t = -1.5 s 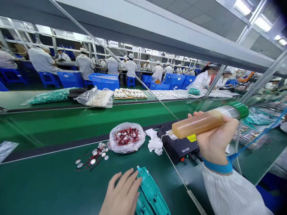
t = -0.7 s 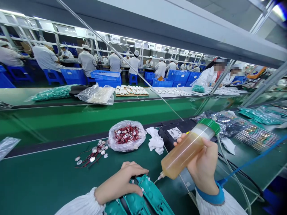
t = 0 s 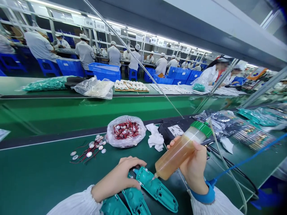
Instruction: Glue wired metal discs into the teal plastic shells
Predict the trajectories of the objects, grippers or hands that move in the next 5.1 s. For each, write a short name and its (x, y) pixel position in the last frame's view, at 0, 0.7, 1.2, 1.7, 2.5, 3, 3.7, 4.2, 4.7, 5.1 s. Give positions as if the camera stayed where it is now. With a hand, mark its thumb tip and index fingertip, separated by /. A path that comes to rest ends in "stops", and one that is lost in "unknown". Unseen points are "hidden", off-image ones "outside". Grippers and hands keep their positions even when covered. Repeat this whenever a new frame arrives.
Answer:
teal plastic shell: (156, 189) (156, 189) (156, 189) (156, 189) (156, 189) (156, 189) (155, 185) (155, 183) stops
left hand: (144, 190)/(147, 167) (144, 191)/(147, 167) (142, 191)/(147, 167) (142, 192)/(147, 167) (143, 192)/(148, 167) (144, 192)/(148, 167) (143, 196)/(147, 169) (144, 195)/(146, 169) (144, 198)/(146, 171) (145, 198)/(145, 172)
right hand: (195, 140)/(180, 141) (193, 141)/(179, 141) (191, 141)/(177, 142) (190, 142)/(176, 142) (189, 143)/(178, 142) (190, 144)/(180, 140) (192, 146)/(179, 143) (191, 147)/(180, 143) stops

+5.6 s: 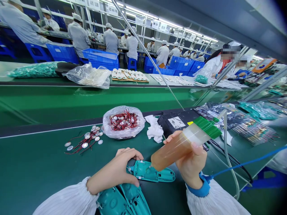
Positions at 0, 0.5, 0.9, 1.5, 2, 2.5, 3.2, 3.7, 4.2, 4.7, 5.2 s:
amber glue syringe with green cap: (184, 145) (186, 145) (187, 145) (189, 145) (187, 147) (188, 148) (192, 155) (193, 155) (191, 154) stops
right hand: (191, 141)/(179, 136) (193, 143)/(181, 134) (195, 144)/(183, 135) (197, 144)/(185, 137) (197, 146)/(183, 136) (196, 149)/(184, 135) (198, 159)/(189, 138) (201, 162)/(193, 140) (201, 158)/(191, 139) (199, 157)/(186, 139) (200, 158)/(190, 138)

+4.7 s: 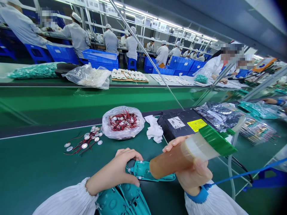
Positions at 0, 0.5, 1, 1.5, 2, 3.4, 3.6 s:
amber glue syringe with green cap: (189, 154) (190, 153) (191, 155) (186, 154) (175, 146) (179, 146) (179, 146)
right hand: (199, 158)/(185, 139) (200, 158)/(189, 138) (194, 162)/(186, 139) (188, 162)/(180, 143) (171, 146)/(164, 141) (181, 142)/(170, 142) (183, 144)/(171, 140)

